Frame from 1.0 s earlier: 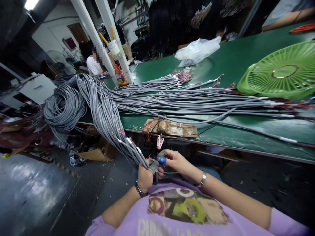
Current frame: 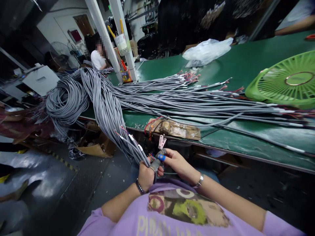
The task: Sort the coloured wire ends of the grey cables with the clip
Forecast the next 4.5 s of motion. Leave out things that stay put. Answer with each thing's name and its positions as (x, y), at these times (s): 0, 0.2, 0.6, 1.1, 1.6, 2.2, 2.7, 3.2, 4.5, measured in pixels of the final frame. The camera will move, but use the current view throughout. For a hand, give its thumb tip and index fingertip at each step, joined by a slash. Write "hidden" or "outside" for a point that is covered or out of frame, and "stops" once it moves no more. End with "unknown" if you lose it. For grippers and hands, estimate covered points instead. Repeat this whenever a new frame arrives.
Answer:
bunch of grey cables: (142, 155) (140, 155) (141, 151) (143, 150) (141, 153) (141, 153) (138, 153) (138, 152) (134, 158)
left hand: (159, 158)/(159, 164) (157, 158)/(158, 163) (160, 154)/(161, 158) (161, 154)/(162, 159) (158, 153)/(159, 158) (158, 154)/(159, 160) (156, 153)/(156, 157) (156, 151)/(156, 155) (147, 156)/(151, 155)
right hand: (159, 157)/(160, 159) (162, 152)/(165, 157) (164, 140)/(162, 147) (164, 136)/(160, 140) (165, 138)/(160, 142) (166, 136)/(161, 141) (164, 138)/(160, 142) (164, 137)/(160, 139) (173, 151)/(170, 152)

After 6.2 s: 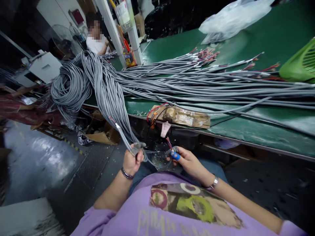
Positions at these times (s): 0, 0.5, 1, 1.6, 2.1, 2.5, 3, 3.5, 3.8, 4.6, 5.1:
bunch of grey cables: (127, 144) (148, 146) (145, 142) (154, 147) (149, 142) (142, 139) (153, 141) (148, 147) (142, 148) (148, 144) (154, 143)
left hand: (139, 145)/(144, 148) (167, 153)/(171, 151) (164, 150)/(163, 154) (165, 156)/(162, 157) (165, 151)/(161, 161) (159, 146)/(158, 151) (169, 151)/(164, 156) (165, 150)/(165, 157) (159, 152)/(159, 158) (163, 157)/(157, 164) (167, 159)/(158, 164)
right hand: (171, 154)/(170, 156) (165, 161)/(162, 162) (169, 152)/(170, 156) (163, 151)/(167, 154) (162, 148)/(165, 151) (163, 148)/(165, 150) (170, 148)/(170, 151) (172, 150)/(171, 152) (173, 156)/(175, 159) (161, 154)/(163, 152) (161, 152)/(164, 154)

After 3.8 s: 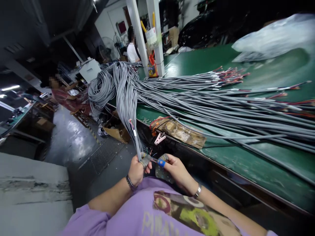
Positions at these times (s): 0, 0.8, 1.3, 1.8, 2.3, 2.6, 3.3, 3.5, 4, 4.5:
bunch of grey cables: (138, 147) (143, 146) (149, 147) (149, 145) (146, 136) (148, 135) (149, 137) (148, 137) (143, 139) (143, 138)
left hand: (150, 155)/(150, 160) (152, 160)/(146, 164) (155, 162)/(147, 164) (154, 159)/(148, 162) (152, 147)/(149, 150) (152, 144)/(152, 148) (153, 145)/(152, 149) stops
right hand: (158, 161)/(161, 164) (150, 156)/(153, 156) (151, 155)/(154, 158) (159, 146)/(162, 152) (167, 135)/(160, 141) (166, 134)/(159, 139) (165, 132)/(158, 138) (167, 133)/(160, 139) (162, 137)/(159, 141) (165, 134)/(161, 142)

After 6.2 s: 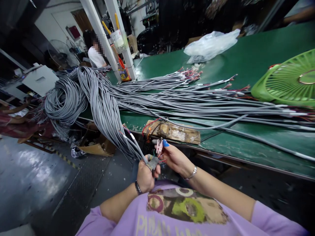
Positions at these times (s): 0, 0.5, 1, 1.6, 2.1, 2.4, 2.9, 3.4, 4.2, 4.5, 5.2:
bunch of grey cables: (141, 153) (137, 156) (139, 153) (137, 155) (149, 157) (151, 156) (139, 154) (141, 152) (141, 153) (137, 155) (140, 153)
left hand: (156, 157)/(155, 163) (155, 159)/(153, 166) (155, 156)/(155, 162) (155, 158)/(154, 165) (166, 169)/(163, 177) (166, 170)/(163, 178) (155, 159)/(156, 164) (158, 157)/(158, 163) (158, 157)/(158, 164) (155, 159)/(155, 165) (157, 157)/(157, 164)
right hand: (163, 141)/(158, 145) (163, 142)/(160, 147) (163, 141)/(158, 146) (165, 139)/(158, 148) (159, 164)/(162, 165) (162, 158)/(162, 162) (164, 139)/(157, 147) (162, 141)/(158, 146) (164, 139)/(158, 146) (162, 142)/(158, 147) (162, 142)/(158, 146)

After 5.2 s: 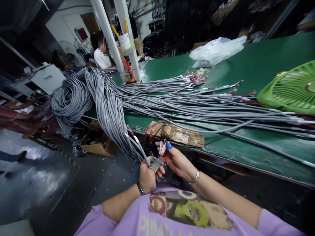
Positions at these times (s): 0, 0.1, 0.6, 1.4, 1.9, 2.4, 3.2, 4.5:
bunch of grey cables: (143, 153) (142, 153) (153, 156) (149, 156) (140, 156) (147, 156) (141, 156) (140, 156)
left hand: (160, 158)/(160, 165) (159, 159)/(159, 166) (170, 171)/(166, 176) (163, 165)/(163, 172) (156, 162)/(157, 169) (161, 165)/(161, 174) (156, 162)/(156, 169) (154, 161)/(155, 169)
right hand: (166, 143)/(161, 147) (167, 143)/(162, 149) (160, 165)/(164, 166) (159, 158)/(163, 163) (157, 159)/(158, 163) (157, 160)/(160, 164) (156, 158)/(159, 163) (157, 162)/(161, 165)

